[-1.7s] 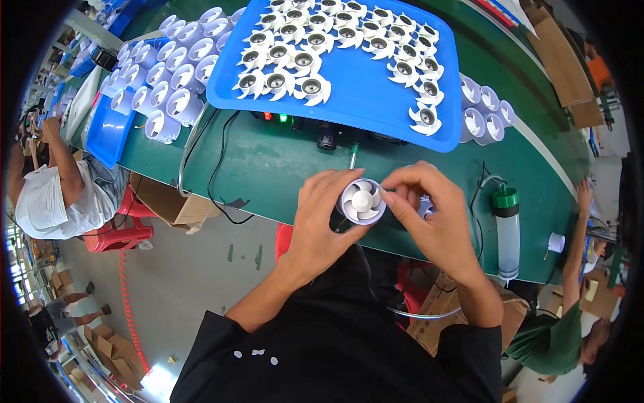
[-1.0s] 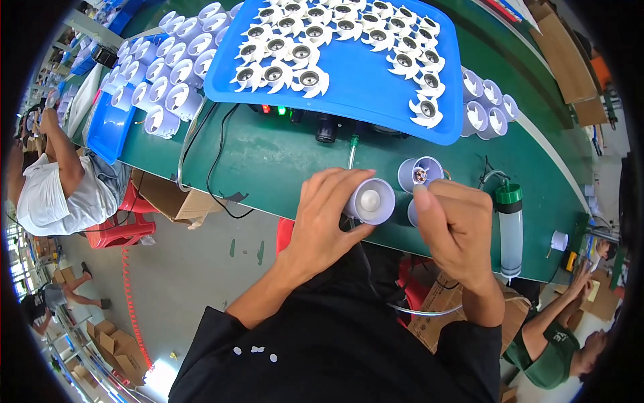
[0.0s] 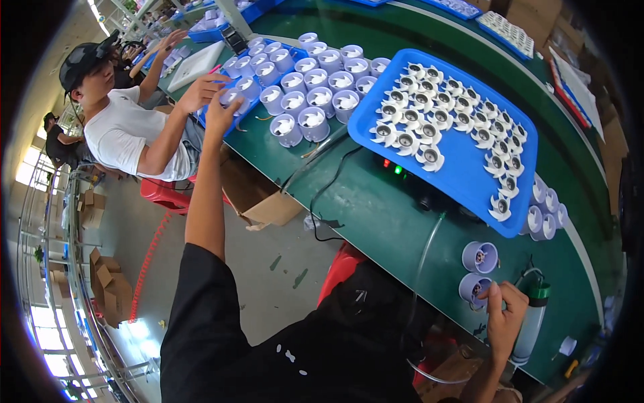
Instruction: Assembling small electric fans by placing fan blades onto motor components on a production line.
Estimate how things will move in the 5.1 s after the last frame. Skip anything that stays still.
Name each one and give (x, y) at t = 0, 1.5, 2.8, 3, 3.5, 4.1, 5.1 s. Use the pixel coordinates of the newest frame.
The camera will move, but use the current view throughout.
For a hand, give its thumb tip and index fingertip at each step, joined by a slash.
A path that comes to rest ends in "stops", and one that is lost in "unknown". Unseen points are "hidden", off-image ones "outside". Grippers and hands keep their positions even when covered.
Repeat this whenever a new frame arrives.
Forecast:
lavender fan motor housing: (233, 102) (243, 87) stops
lavender fan motor housing: (475, 290) (437, 276) (401, 218) (311, 160) (211, 99) (218, 97) (218, 97)
lavender fan motor housing: (480, 258) (480, 258) (480, 258) (480, 258) (480, 258) (480, 258) (453, 265)
white fan blade rotor: (231, 99) (244, 92) (244, 92) (244, 92) (244, 92) hidden hidden
white fan blade rotor: (496, 163) (494, 191) (401, 217) (311, 157) (209, 97) (215, 93) (215, 93)
white fan blade rotor: (464, 121) (464, 121) (464, 121) (464, 121) (464, 121) (463, 118) (455, 263)
left hand: (245, 102)/(229, 92) (431, 298)/(441, 256) (402, 240)/(395, 223) (325, 170)/(292, 143) (223, 99)/(195, 91) (472, 298)/(489, 245) (444, 280)/(454, 247)
right hand: (491, 286)/(486, 298) (492, 216)/(495, 217) (494, 282)/(483, 305) (484, 286)/(470, 309) (468, 288)/(461, 301) (465, 134)/(465, 127) (462, 264)/(466, 264)

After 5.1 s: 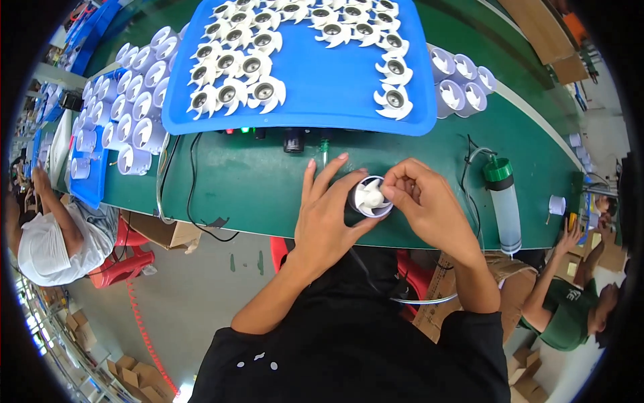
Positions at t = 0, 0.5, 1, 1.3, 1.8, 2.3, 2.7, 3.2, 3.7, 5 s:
lavender fan motor housing: (370, 197) (373, 198) (367, 196) (244, 194) (87, 167) (81, 168) (75, 169) stops
lavender fan motor housing: (556, 206) (556, 206) (556, 206) (556, 206) (556, 206) (556, 206) (556, 206) (556, 206) (556, 206) (539, 207)
lavender fan motor housing: hidden hidden hidden hidden hidden hidden hidden (578, 210) (578, 210) (551, 209)
white fan blade rotor: (370, 195) (371, 197) (363, 195) (226, 203) (86, 164) hidden hidden hidden hidden hidden
left hand: (374, 212)/(364, 173) (375, 216)/(364, 177) (369, 218)/(372, 192) (280, 208)/(221, 180) (97, 157)/(82, 167) (81, 156)/(64, 151) (258, 175)/(258, 205) (285, 166)/(282, 193) (291, 165)/(289, 192) (303, 175)/(304, 195)
right hand: (383, 189)/(388, 186) (397, 192)/(397, 182) (403, 166)/(418, 195) (407, 165)/(414, 168) (395, 173)/(401, 174) (376, 179)/(386, 172) (374, 183)/(384, 180) (377, 182)/(384, 181) (374, 186)/(385, 180) (547, 204)/(552, 204)

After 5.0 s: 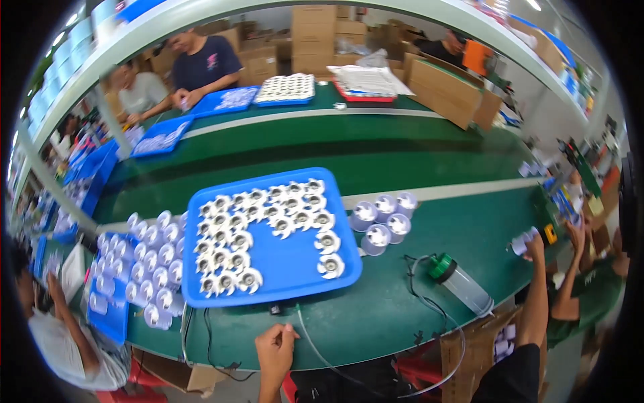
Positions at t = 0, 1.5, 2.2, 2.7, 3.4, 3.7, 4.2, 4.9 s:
lavender fan motor housing: (519, 245) (334, 327) (343, 323) stops
lavender fan motor housing: (530, 237) (358, 315) stops
clear dispensing syringe with green cap: (462, 284) (452, 273) (459, 269) (404, 281) (401, 283) (404, 282) (405, 281) (440, 277)
left hand: (288, 323)/(294, 337) (347, 338)/(325, 308) (354, 334)/(334, 308) (358, 334)/(337, 308) (358, 333)/(337, 308) (358, 333)/(336, 308) (357, 334)/(337, 308) (355, 337)/(363, 314)
right hand: (525, 237)/(530, 232) (435, 284)/(452, 250) (514, 257)/(465, 206) (464, 283)/(401, 233) (464, 274)/(396, 244) (465, 268)/(401, 238) (459, 266)/(408, 218) (498, 278)/(445, 222)

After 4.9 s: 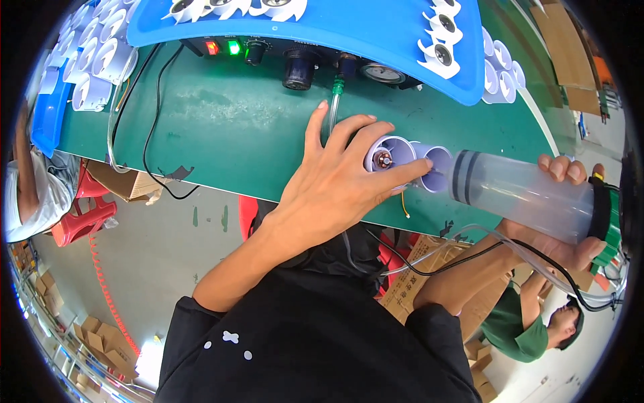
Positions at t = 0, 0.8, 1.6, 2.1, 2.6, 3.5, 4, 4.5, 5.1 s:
lavender fan motor housing: (389, 162) (389, 163) (391, 166) (328, 155) (339, 146) (365, 158) (369, 163) (364, 163) (44, 98)
white fan blade rotor: outside outside outside outside outside (371, 158) (374, 164) (362, 163) (42, 95)
clear dispensing syringe with green cap: (533, 196) (533, 195) (534, 227) (533, 225) stops
left hand: (386, 189)/(425, 165) (384, 188)/(424, 165) (384, 192)/(396, 121) (359, 179)/(331, 113) (363, 170)/(343, 114) (370, 180)/(366, 122) (375, 189)/(383, 129) (369, 191)/(369, 166) (55, 86)/(41, 92)
right hand: (593, 270)/(594, 162) (598, 276)/(598, 163) (529, 199)/(542, 200) (484, 78)/(503, 46) (391, 5)/outside (389, 149)/(391, 135) (394, 169)/(393, 160) (437, 168)/(445, 176) (502, 174)/(494, 195)

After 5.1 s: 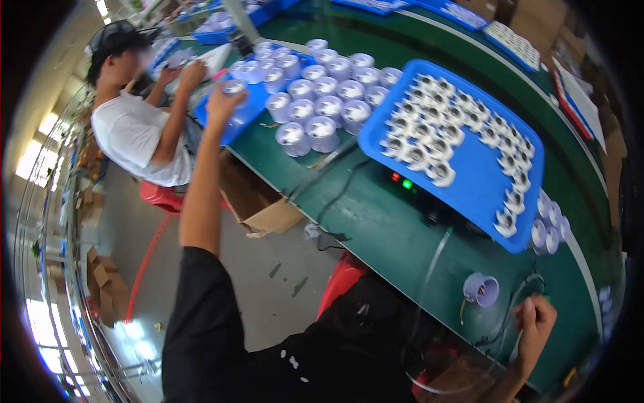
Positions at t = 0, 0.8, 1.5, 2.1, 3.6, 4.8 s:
lavender fan motor housing: (481, 290) (481, 290) (463, 273) (463, 274) (240, 125) (306, 102)
lavender fan motor housing: hidden (567, 348) (567, 348) (567, 348) (567, 348) (561, 361)
white fan blade rotor: (489, 135) (478, 128) (488, 254) (467, 271) (239, 122) (311, 98)
left hand: (245, 94)/(228, 83) (463, 310)/(479, 267) (457, 291)/(466, 255) (454, 295)/(467, 259) (245, 126)/(227, 116) (392, 227)/(397, 224)
right hand: (526, 299)/(519, 315) (483, 147)/(481, 141) (495, 268)/(498, 264) (467, 283)/(468, 274) (479, 268)/(485, 272) (559, 358)/(567, 365)

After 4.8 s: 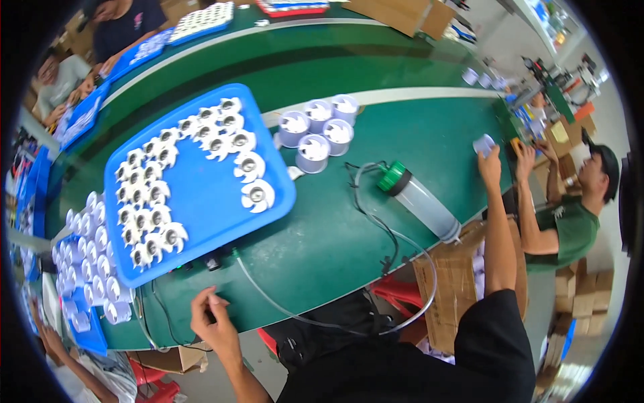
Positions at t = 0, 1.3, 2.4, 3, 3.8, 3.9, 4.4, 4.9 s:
lavender fan motor housing: (484, 146) (287, 262) (275, 276) (276, 276) (277, 275) (276, 274) (276, 273) (285, 274)
left hand: (211, 296)/(212, 288) (296, 288)/(276, 277) (290, 286)/(262, 260) (291, 287)/(262, 257) (288, 284)/(263, 258) (288, 284)/(262, 258) (286, 283)/(261, 258) (298, 285)/(271, 257)
right hand: (479, 150)/(493, 143) (301, 283)/(296, 256) (291, 286)/(281, 251) (292, 287)/(282, 252) (292, 286)/(283, 251) (292, 286)/(283, 251) (293, 286)/(286, 253) (333, 278)/(325, 233)

